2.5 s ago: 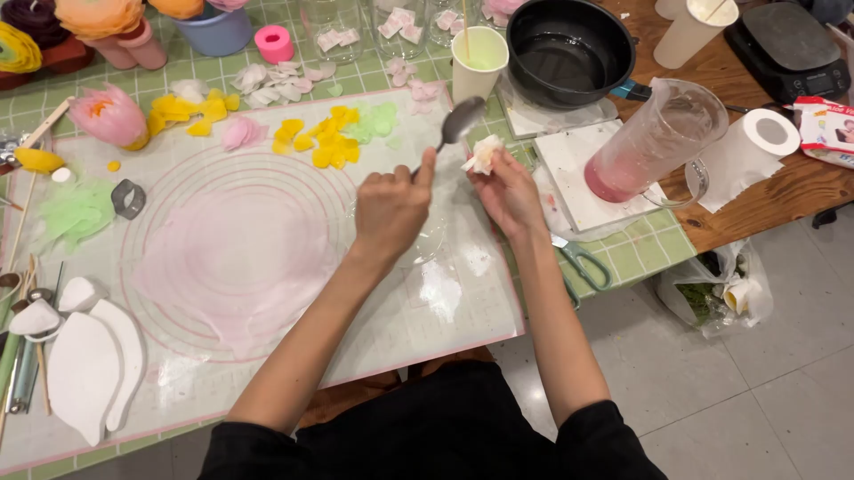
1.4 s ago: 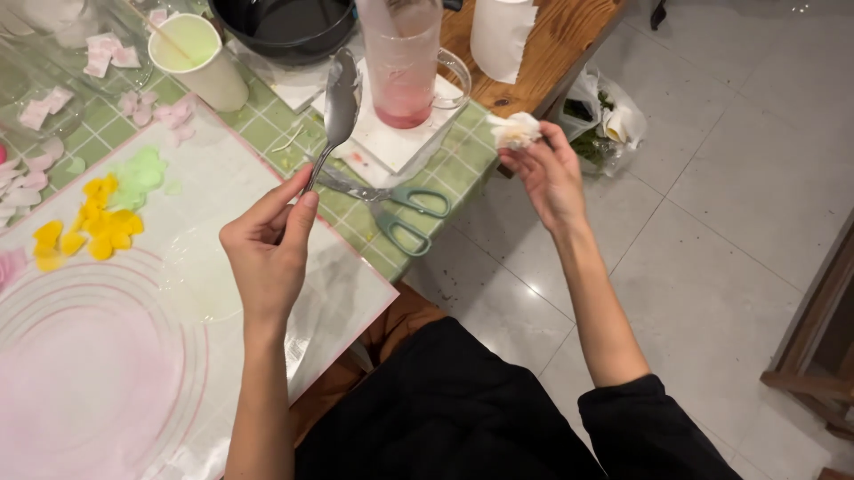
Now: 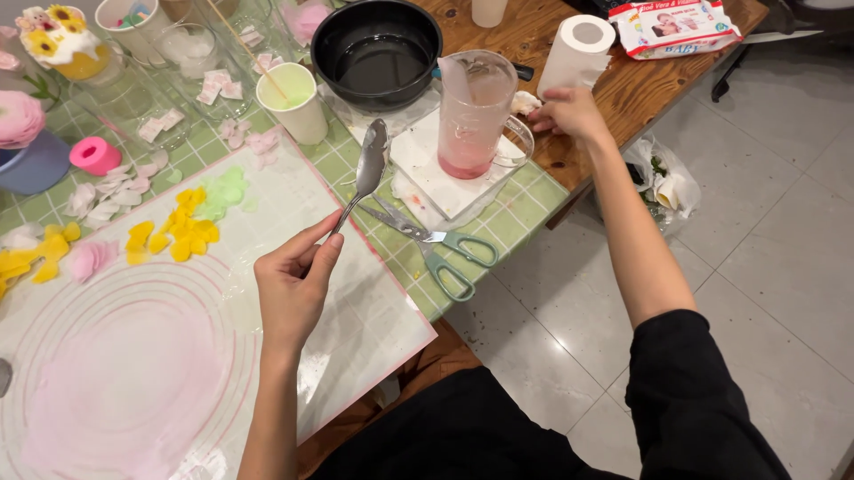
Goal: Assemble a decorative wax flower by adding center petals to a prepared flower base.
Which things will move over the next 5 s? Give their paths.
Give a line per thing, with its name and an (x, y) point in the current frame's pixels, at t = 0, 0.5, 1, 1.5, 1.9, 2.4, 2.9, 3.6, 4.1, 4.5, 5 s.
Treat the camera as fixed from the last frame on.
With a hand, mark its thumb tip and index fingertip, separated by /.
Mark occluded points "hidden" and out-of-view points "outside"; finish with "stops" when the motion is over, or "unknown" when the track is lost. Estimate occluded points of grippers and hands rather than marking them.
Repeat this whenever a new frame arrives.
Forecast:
metal spoon: (360, 191) (363, 190) (363, 189) (366, 187) (437, 176) (673, 40) (677, 59) (505, 115) (347, 166) (288, 207) (302, 226)
small stained crumpled tissue: (526, 103) (528, 124) stops
white paper towel roll: (576, 57) (576, 57) (594, 73) (594, 104) (577, 84) (636, 122) (635, 97) (640, 104) (575, 153) stops
white paper towel sheet: hidden hidden hidden hidden (624, 103) (641, 153) (649, 148) (690, 176) (429, 164) (334, 159) (305, 180)
left hand: (338, 240)/(337, 216) (341, 240)/(339, 214) (340, 238)/(341, 213) (343, 237)/(343, 212) (410, 232)/(410, 200) (659, 64)/(646, 85) (635, 97)/(631, 93) (650, 93)/(643, 78) (337, 226)/(361, 213) (280, 250)/(301, 246) (296, 265)/(312, 267)
right hand: (541, 106)/(539, 91) (578, 79)/(581, 70) (631, 90)/(631, 97) (623, 110)/(626, 93) (667, 94)/(662, 99) (648, 146)/(645, 126) (682, 144)/(665, 132) (699, 176)/(687, 170) (443, 164)/(435, 137) (347, 171)/(335, 147) (323, 195)/(311, 172)

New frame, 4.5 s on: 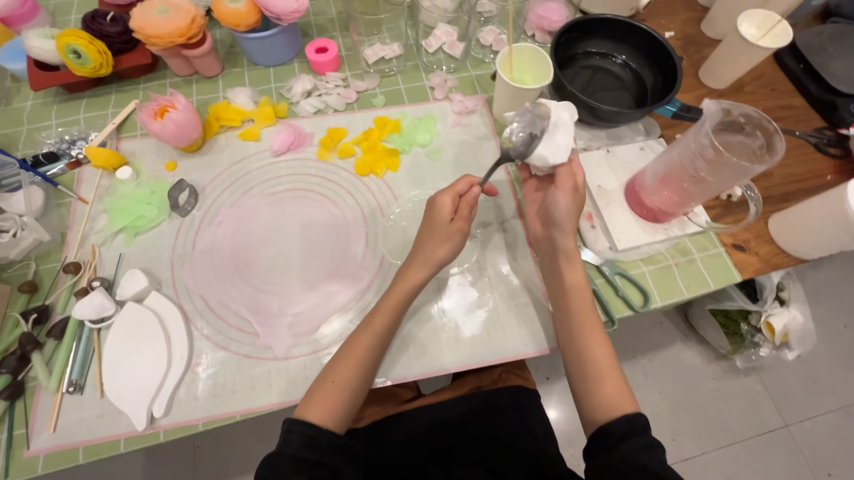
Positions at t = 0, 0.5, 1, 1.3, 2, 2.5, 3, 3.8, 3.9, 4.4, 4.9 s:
metal spoon: (504, 157) (491, 179) (493, 187) (492, 187) (484, 191) (465, 184) (453, 191) (445, 202) (447, 202) (458, 203) (460, 187)
white paper towel sheet: (551, 135) (510, 141) (511, 150) (509, 149) (515, 161) (539, 144) (461, 152) (466, 184) (466, 183) (476, 169) (530, 127)
left hand: (477, 190)/(493, 195) (469, 209)/(477, 218) (470, 218)/(475, 224) (470, 215)/(475, 225) (454, 214)/(458, 233) (436, 207)/(442, 228) (427, 214)/(434, 228) (412, 222)/(415, 234) (412, 221)/(416, 232) (425, 220)/(424, 234) (428, 209)/(430, 226)
right hand: (559, 150)/(555, 124) (519, 161)/(518, 136) (527, 145)/(518, 137) (528, 139)/(512, 138) (533, 140)/(514, 149) (564, 143)/(546, 131) (489, 176)/(476, 162) (465, 189)/(459, 183) (469, 188)/(462, 181) (475, 175)/(470, 171) (538, 145)/(545, 121)

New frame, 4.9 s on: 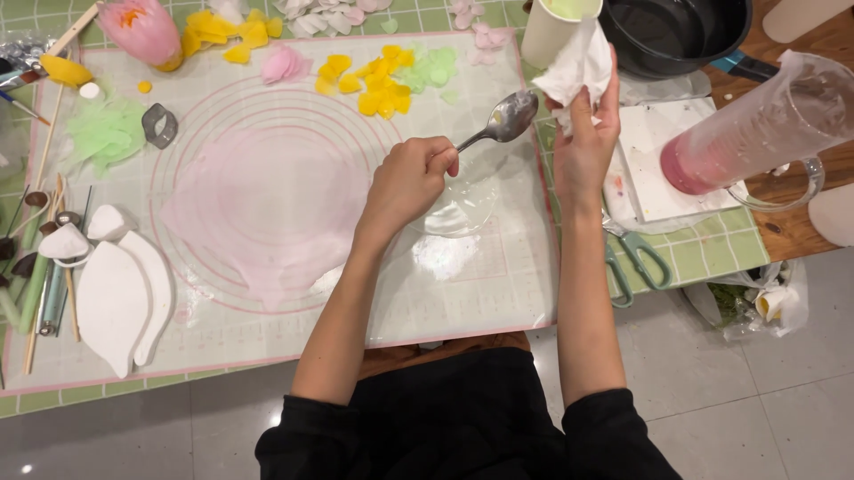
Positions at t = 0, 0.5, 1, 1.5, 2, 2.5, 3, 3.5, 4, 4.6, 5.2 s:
metal spoon: (488, 132) (480, 145) (492, 153) (488, 120) (371, 46) (284, 38) (491, 118) (488, 129) (498, 147) (489, 124) (508, 145)
white paper towel sheet: (576, 67) (515, 114) (530, 112) (583, 94) (576, 122) (572, 96) (565, 99) (536, 99) (549, 105) (582, 100) (562, 101)
left hand: (449, 155)/(449, 175) (444, 161)/(442, 181) (455, 168)/(446, 186) (451, 149)/(449, 173) (367, 97)/(385, 110) (288, 80)/(315, 88) (455, 143)/(457, 162) (460, 153)/(461, 165) (467, 169)/(465, 168) (458, 155)/(460, 175) (478, 172)/(466, 180)
right hand: (583, 90)/(595, 61) (511, 130)/(503, 98) (518, 116)/(514, 117) (590, 94)/(598, 67) (590, 100)/(589, 104) (561, 116)/(572, 78) (602, 91)/(547, 104) (529, 100)/(539, 72) (533, 100)/(551, 99) (586, 95)/(572, 85) (546, 93)/(557, 101)

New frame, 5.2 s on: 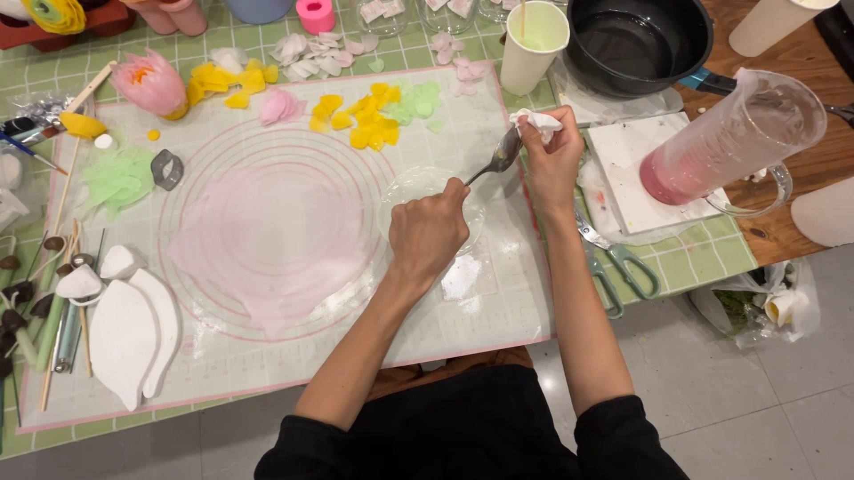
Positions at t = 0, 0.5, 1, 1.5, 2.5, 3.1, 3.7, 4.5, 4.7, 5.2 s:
metal spoon: (490, 167) (469, 144) (486, 151) (493, 156) (457, 133) (467, 144) (456, 130) (554, 106) (564, 116) (565, 121)
white paper towel sheet: (538, 123) (524, 119) (531, 121) (534, 121) (533, 115) (472, 122) (563, 141) (632, 175) (629, 171) (594, 173)
left hand: (464, 193)/(454, 202) (443, 172)/(443, 188) (459, 179)/(454, 193) (465, 183)/(457, 198) (443, 164)/(454, 187) (448, 170)/(445, 184) (437, 161)/(444, 174) (526, 135)/(530, 118) (548, 134)/(555, 116) (567, 182)/(604, 156)
right hand: (522, 117)/(533, 123) (520, 116)/(517, 102) (525, 119)/(526, 125) (535, 120)/(516, 120) (532, 128)/(529, 112) (488, 137)/(479, 116) (576, 148)/(570, 125) (635, 188)/(634, 164) (633, 185)/(635, 167) (607, 183)/(601, 153)

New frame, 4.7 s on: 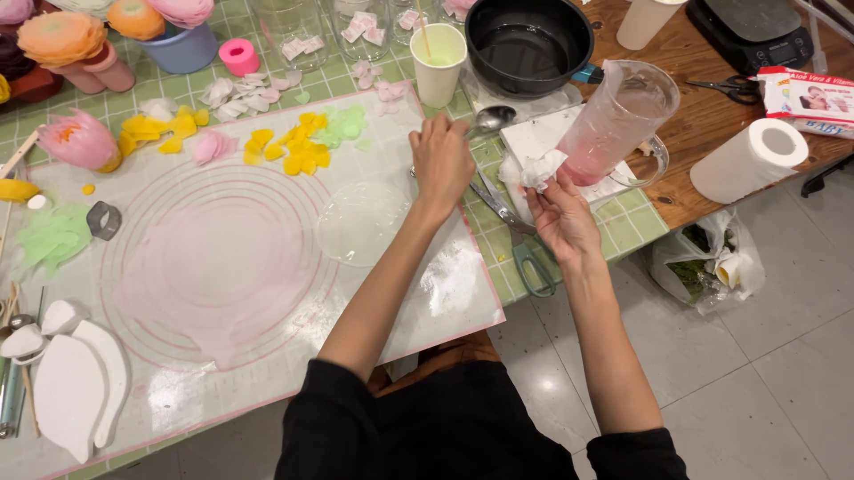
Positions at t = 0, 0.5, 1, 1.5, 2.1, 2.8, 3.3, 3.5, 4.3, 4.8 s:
white paper towel sheet: (543, 168) (505, 173) (444, 136) (473, 147) (452, 132) (488, 169) (499, 177) (523, 212) (488, 146) (486, 156)
left hand: (464, 144)/(467, 127) (481, 184)/(506, 156) (454, 150)/(449, 127) (470, 153)/(474, 136) (452, 142)/(454, 131) (503, 177)/(494, 166) (501, 185)/(494, 160) (514, 214)/(514, 196) (478, 157)/(482, 135) (348, 177)/(353, 166)
right hand: (549, 181)/(548, 165) (518, 181)/(512, 155) (565, 147)/(514, 142) (589, 148)/(559, 119) (600, 150)/(562, 117) (611, 188)/(578, 122) (662, 195)/(584, 136) (672, 198)/(599, 138) (565, 187)/(550, 195) (528, 162)/(522, 168)

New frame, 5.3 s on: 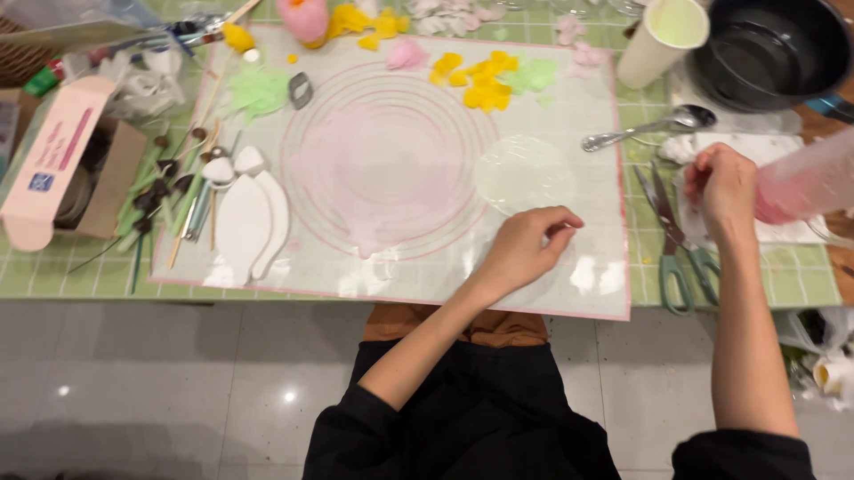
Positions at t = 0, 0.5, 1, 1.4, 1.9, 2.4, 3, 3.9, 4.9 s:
pink wax flower with yellow base: (303, 17) (303, 17) (303, 17) (303, 17) (322, 14) outside (605, 138) (646, 134) (623, 186)
left hand: (571, 232)/(577, 226) (574, 228)/(581, 223) (366, 63)/(361, 37) (331, 26)/outside (336, 35)/outside outside (606, 177)/(562, 98) (601, 160)/(575, 75) (597, 209)/(593, 206)
right hand: (716, 156)/(700, 167) (700, 150)/(681, 168) (678, 144)/(677, 140) (693, 144)/(687, 143) (691, 151)/(682, 153) (711, 144)/(691, 154) (705, 144)/(692, 163) (710, 144)/(697, 169) (691, 158)/(690, 161)

